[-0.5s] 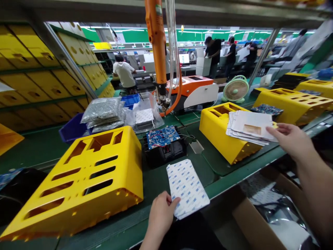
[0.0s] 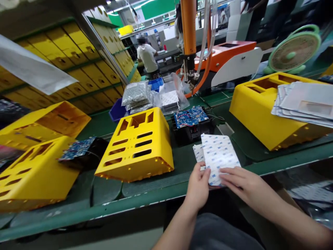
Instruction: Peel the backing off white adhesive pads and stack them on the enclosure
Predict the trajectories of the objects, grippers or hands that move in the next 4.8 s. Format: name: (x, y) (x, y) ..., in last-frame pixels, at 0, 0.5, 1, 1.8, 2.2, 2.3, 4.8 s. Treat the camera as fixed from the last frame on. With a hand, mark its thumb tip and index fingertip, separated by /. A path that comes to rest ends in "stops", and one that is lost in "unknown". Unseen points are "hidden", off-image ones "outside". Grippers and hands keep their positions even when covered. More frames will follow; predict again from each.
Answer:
white adhesive pad: (220, 158) (219, 158) (220, 158) (221, 159) (236, 158) (237, 159) (307, 99)
white adhesive pad: (199, 153) (199, 153) (199, 153) (199, 153) (199, 153) (199, 153) (214, 163)
left hand: (212, 168)/(209, 165) (213, 172)/(212, 166) (214, 173)/(218, 171) (221, 178)/(217, 168) (222, 178)/(216, 176) (222, 178)/(216, 177) (207, 169)/(206, 169)
right hand: (227, 183)/(220, 178) (224, 187)/(216, 182) (221, 191)/(215, 186) (228, 176)/(224, 175) (219, 185)/(223, 175) (220, 185)/(224, 175) (258, 164)/(252, 158)

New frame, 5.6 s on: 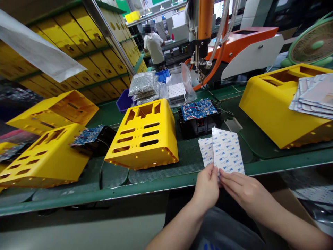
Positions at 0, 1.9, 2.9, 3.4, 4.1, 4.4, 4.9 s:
white adhesive pad: (228, 153) (237, 162) outside stops
white adhesive pad: (206, 151) (206, 151) (221, 157) (226, 154) (229, 157) (224, 156) (238, 150)
left hand: (219, 167)/(224, 166) (225, 163)/(225, 162) (210, 160)/(209, 162) (218, 166)/(221, 158) (223, 168)/(225, 162) (233, 179)/(226, 160) (222, 168)/(216, 167)
right hand: (227, 185)/(219, 179) (286, 181)/(275, 183) (257, 166)/(250, 161) (228, 182)/(221, 178) (232, 179)/(229, 178) (235, 173)/(235, 174) (222, 177)/(223, 166)

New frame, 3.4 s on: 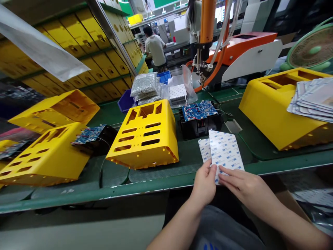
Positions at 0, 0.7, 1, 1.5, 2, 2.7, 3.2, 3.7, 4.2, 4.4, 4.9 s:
white adhesive pad: (226, 154) (229, 157) (224, 156) (238, 151) (234, 154) (236, 164) (273, 159) outside (311, 94) stops
white adhesive pad: (204, 149) (204, 149) (204, 149) (204, 149) (204, 149) (204, 149) (204, 149) (215, 159) (218, 157) stops
printed backing paper: hidden hidden hidden (243, 145) (244, 147) outside outside outside hidden hidden hidden
left hand: (218, 165)/(221, 158) (223, 168)/(225, 162) (232, 178)/(226, 160) (222, 168)/(216, 167) (228, 168)/(219, 171) (230, 160)/(219, 163) (268, 171)/(246, 166) (210, 165)/(203, 165) (210, 164)/(203, 168) (209, 164)/(205, 167) (211, 165)/(208, 169)
right hand: (228, 182)/(220, 178) (232, 178)/(229, 178) (235, 173)/(235, 174) (222, 177)/(223, 166) (232, 171)/(233, 172) outside (327, 192)/(296, 175) outside (244, 165)/(240, 163) (221, 172)/(217, 170) (220, 177)/(214, 176)

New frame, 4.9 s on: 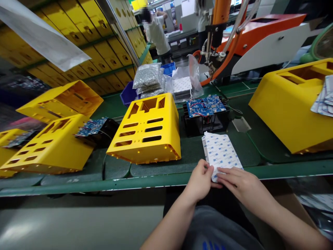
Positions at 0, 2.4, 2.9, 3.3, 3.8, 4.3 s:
white adhesive pad: (222, 154) (254, 163) (302, 133) outside stops
white adhesive pad: hidden (220, 146) (222, 155) (238, 159) (240, 155) (239, 155)
left hand: (215, 166)/(211, 169) (238, 170)/(235, 166) (214, 165)/(206, 160) (227, 162)/(221, 163) (232, 169)/(232, 164) (229, 171)/(233, 169)
right hand: (224, 179)/(217, 177) (294, 187)/(281, 187) unknown

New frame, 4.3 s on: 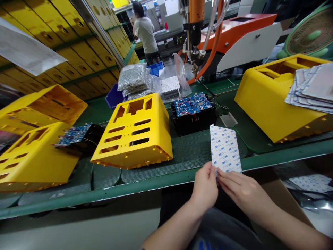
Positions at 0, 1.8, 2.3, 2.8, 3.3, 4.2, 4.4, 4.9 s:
stack of peeled white adhesive pads: (312, 90) (312, 90) (312, 90) outside (282, 114) (219, 138) (218, 137) (219, 140)
white adhesive pad: (225, 151) (269, 151) outside outside hidden hidden hidden hidden
left hand: (217, 166)/(222, 165) (236, 151)/(239, 150) (289, 101)/(276, 100) outside/(310, 91) (251, 137)/(251, 111) (202, 127)/(196, 119) (201, 129)/(193, 119) (209, 127)/(206, 130)
right hand: (225, 183)/(218, 178) (315, 170)/(294, 169) outside unknown

